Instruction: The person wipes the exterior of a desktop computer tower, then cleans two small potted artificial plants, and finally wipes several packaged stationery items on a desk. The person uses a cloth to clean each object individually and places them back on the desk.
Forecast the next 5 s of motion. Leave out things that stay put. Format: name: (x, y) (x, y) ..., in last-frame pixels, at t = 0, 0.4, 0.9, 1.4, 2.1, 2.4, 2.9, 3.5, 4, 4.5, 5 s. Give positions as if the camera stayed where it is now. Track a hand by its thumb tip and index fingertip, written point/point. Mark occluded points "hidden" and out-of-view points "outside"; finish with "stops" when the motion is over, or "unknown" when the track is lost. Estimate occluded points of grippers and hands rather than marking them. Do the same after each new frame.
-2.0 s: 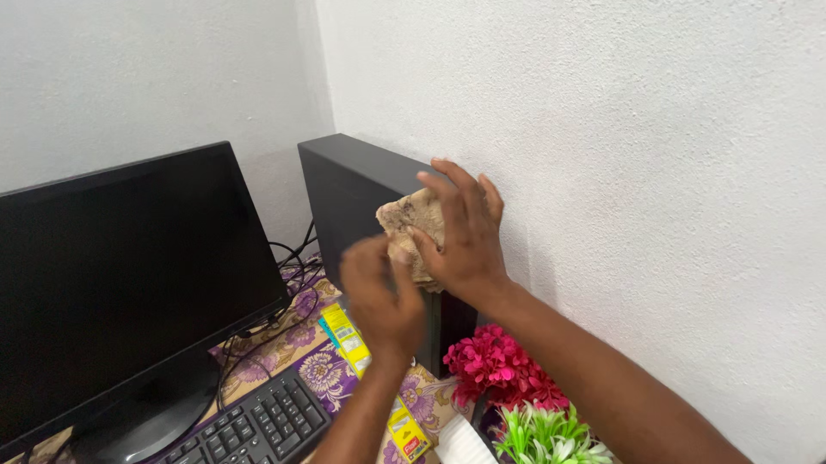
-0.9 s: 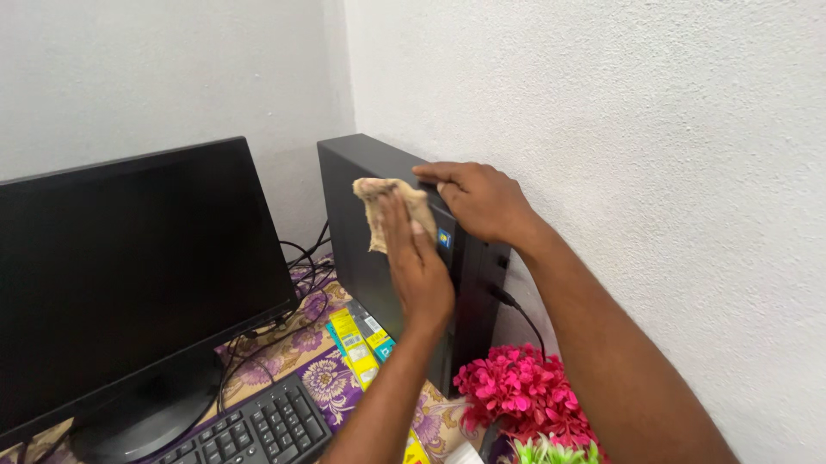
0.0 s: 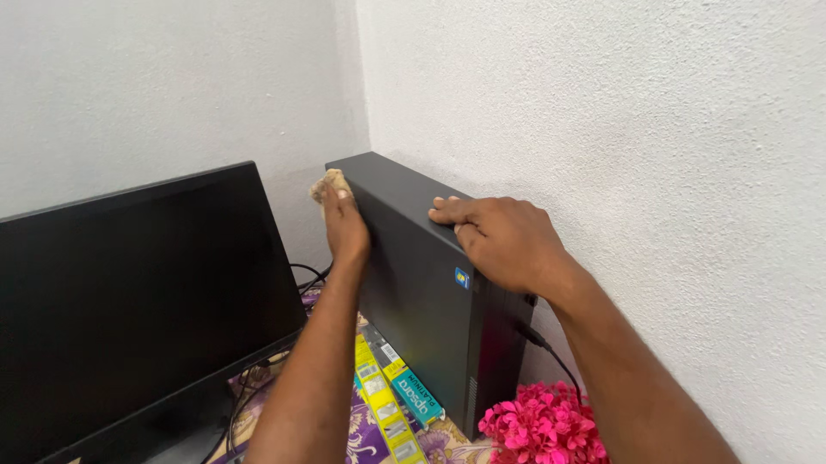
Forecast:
beige cleaning cloth: (330, 188) (350, 222) (434, 297) (418, 295) (377, 302) (396, 293) (383, 317) (341, 228) (353, 289) (409, 337) (438, 347)
left hand: (341, 192)/(327, 181) (371, 228)/(351, 208) (472, 335)/(446, 292) (456, 322)/(426, 282) (402, 305)/(381, 287) (425, 314)/(402, 279) (385, 306)/(372, 294) (352, 231)/(340, 212) (357, 284)/(351, 274) (418, 335)/(407, 316) (401, 341)/(429, 320)
right hand: (461, 227)/(436, 217) (462, 228)/(437, 217) (469, 228)/(443, 221) (474, 221)/(450, 223) (462, 235)/(445, 227) (444, 326)/(430, 318) (440, 339)/(425, 342) (438, 346)/(421, 341) (439, 348)/(420, 346) (444, 348)/(428, 347) (453, 406)/(449, 371)

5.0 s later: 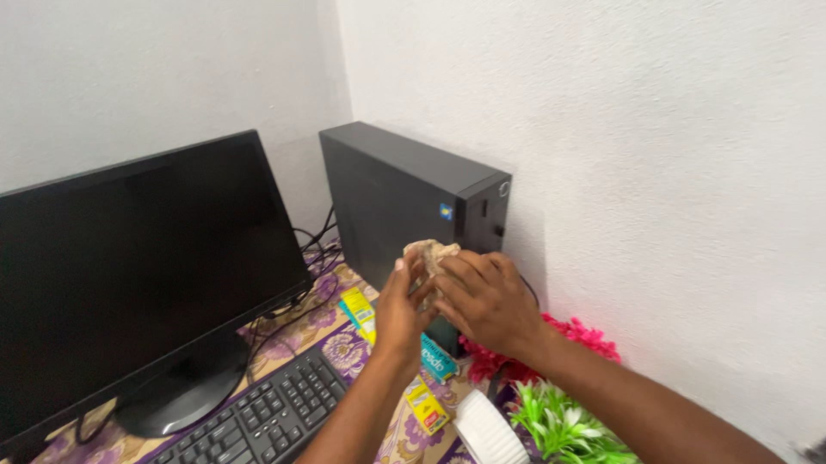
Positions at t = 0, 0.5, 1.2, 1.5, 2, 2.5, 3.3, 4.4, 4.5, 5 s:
beige cleaning cloth: (429, 264) (480, 230) (484, 256) (471, 294) (485, 279) (489, 273) (392, 287) (487, 309) (479, 313) (480, 344)
white pot with pink and green artificial plant: (529, 402) (529, 402) (529, 402) (529, 402) (543, 404) (525, 393) (322, 365) (303, 376) stops
left hand: (398, 263)/(420, 251) (462, 323)/(455, 304) (467, 337)/(456, 321) (464, 335)/(453, 317) (534, 461)/(488, 361) outside/(473, 387) outside/(257, 399) (393, 429)/(336, 383) (441, 418)/(405, 369) (488, 381)/(454, 338)
right hand: (442, 304)/(438, 275) (507, 231)/(504, 217) (493, 260)/(504, 242) (483, 298)/(485, 277) (489, 277)/(494, 252) (499, 266)/(497, 250) (399, 276)/(390, 263) (495, 312)/(505, 288) (485, 317)/(493, 291) (482, 341)/(490, 326)

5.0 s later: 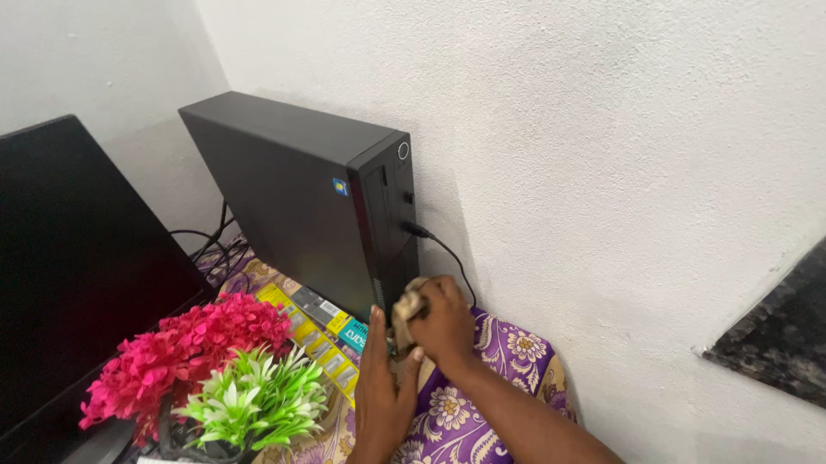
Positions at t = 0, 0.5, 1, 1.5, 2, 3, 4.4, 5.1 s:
beige cleaning cloth: (408, 313) (412, 286) (405, 302) (387, 318) (419, 285) (404, 306) (398, 287) (420, 304)
left hand: (417, 350)/(376, 315) (393, 352)/(368, 323) (385, 352)/(366, 328) (388, 353)/(364, 328) (393, 353)/(363, 327) (398, 355)/(368, 327) (403, 357)/(382, 333) (396, 362)/(374, 338)
right hand: (410, 309)/(415, 293) (409, 299)/(420, 274) (415, 307)/(419, 286) (394, 332)/(392, 312) (425, 293)/(425, 265) (419, 318)/(408, 299) (403, 308)/(401, 282) (422, 312)/(420, 307)

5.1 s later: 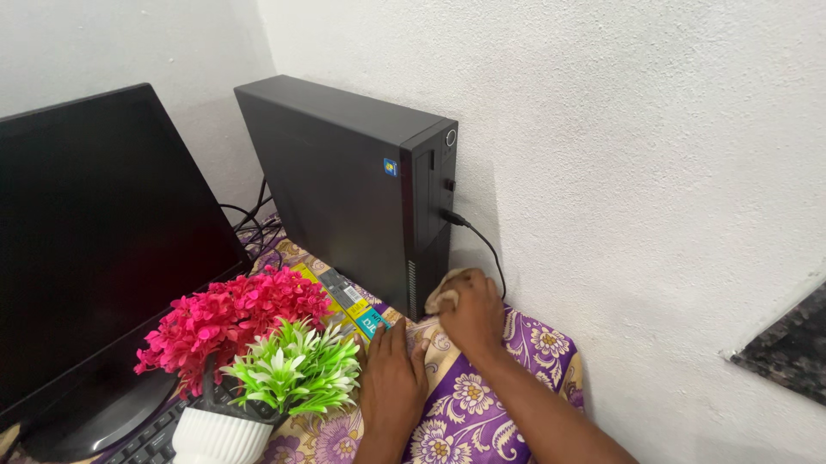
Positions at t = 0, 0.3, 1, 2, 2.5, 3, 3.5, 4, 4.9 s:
beige cleaning cloth: (445, 293) (439, 298) (439, 277) (372, 259) (371, 237) (328, 150) (266, 115) (293, 202) (296, 215)
left hand: (420, 345)/(399, 321) (416, 345)/(400, 321) (420, 343)/(403, 313) (363, 264)/(340, 239) (408, 250)/(372, 227) (349, 152)/(326, 129) (269, 103)/(247, 91) (299, 189)/(281, 187) (290, 205)/(297, 203)
right hand: (447, 301)/(445, 296) (445, 299)/(443, 296) (454, 286)/(442, 261) (461, 290)/(439, 283) (454, 285)/(440, 287) (425, 173)/(440, 135) (396, 144)/(418, 112) (393, 150)/(415, 115) (406, 273)/(420, 252)

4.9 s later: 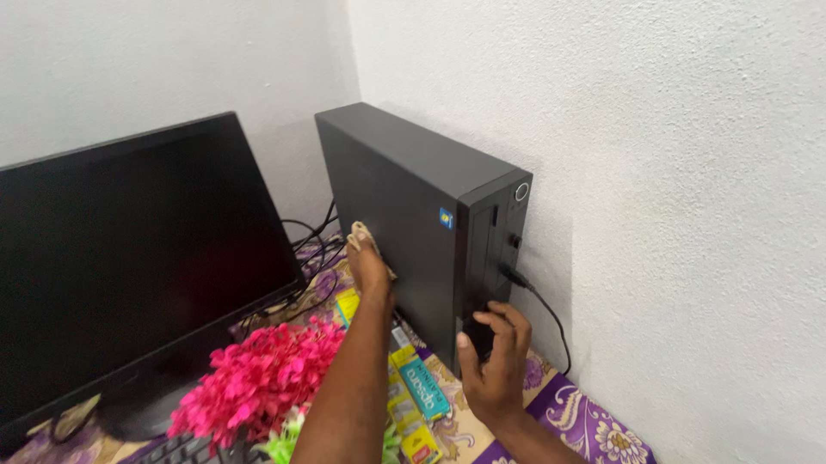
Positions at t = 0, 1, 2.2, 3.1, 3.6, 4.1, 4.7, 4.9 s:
beige cleaning cloth: (363, 242) (389, 268) (403, 260) (338, 149) (433, 229) (460, 336) (433, 365) (421, 387)
left hand: (358, 233)/(365, 230) (387, 264)/(389, 262) (418, 256)/(394, 242) (349, 138)/(332, 127) (464, 262)/(431, 209) (439, 344)/(445, 306) (363, 358)/(391, 354) (367, 363)/(400, 350)
right hand: (462, 336)/(481, 315) (477, 333)/(482, 319) (471, 327)/(494, 306) (472, 328)/(493, 304) (472, 335)/(493, 308) (475, 390)/(460, 332) (498, 336)/(485, 340) (451, 375)/(442, 357)

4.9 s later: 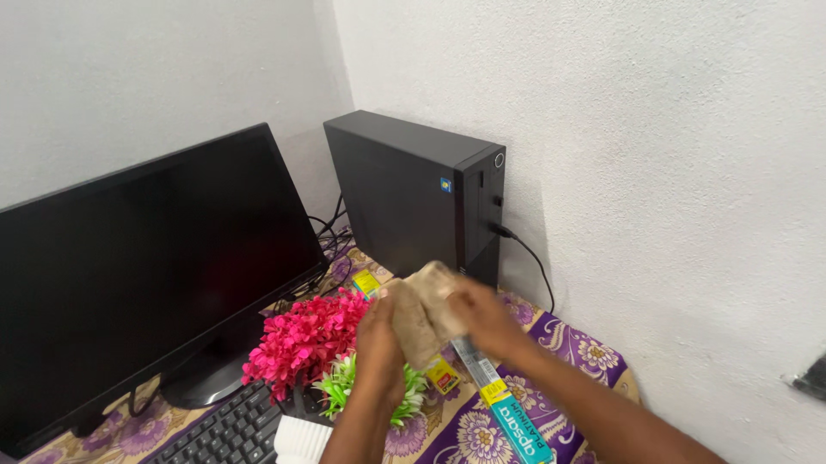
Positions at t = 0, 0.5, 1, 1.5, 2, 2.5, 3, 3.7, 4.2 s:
beige cleaning cloth: (425, 309) (474, 290) (517, 292) (472, 306) (501, 233) (514, 268) (553, 210) (457, 263) (448, 304)
teal and gray Apsara stationery pack: (499, 397) (484, 393) (432, 338) (433, 335) (433, 335) (433, 335) (431, 338) (424, 338) (419, 338)
left hand: (383, 292)/(405, 284) (511, 420)/(502, 386) (479, 393)/(469, 363) (489, 394)/(470, 351) (487, 391)/(468, 351) (488, 389)/(469, 353) (489, 392)/(469, 355) (484, 391)/(468, 357) (483, 387)/(461, 352)
right hand: (446, 297)/(437, 290) (489, 277)/(478, 256) (524, 294)/(531, 277) (481, 338)/(471, 300) (490, 260)/(491, 237) (521, 281)/(515, 268) (563, 232)/(598, 207) (452, 282)/(459, 251) (453, 318)/(444, 295)

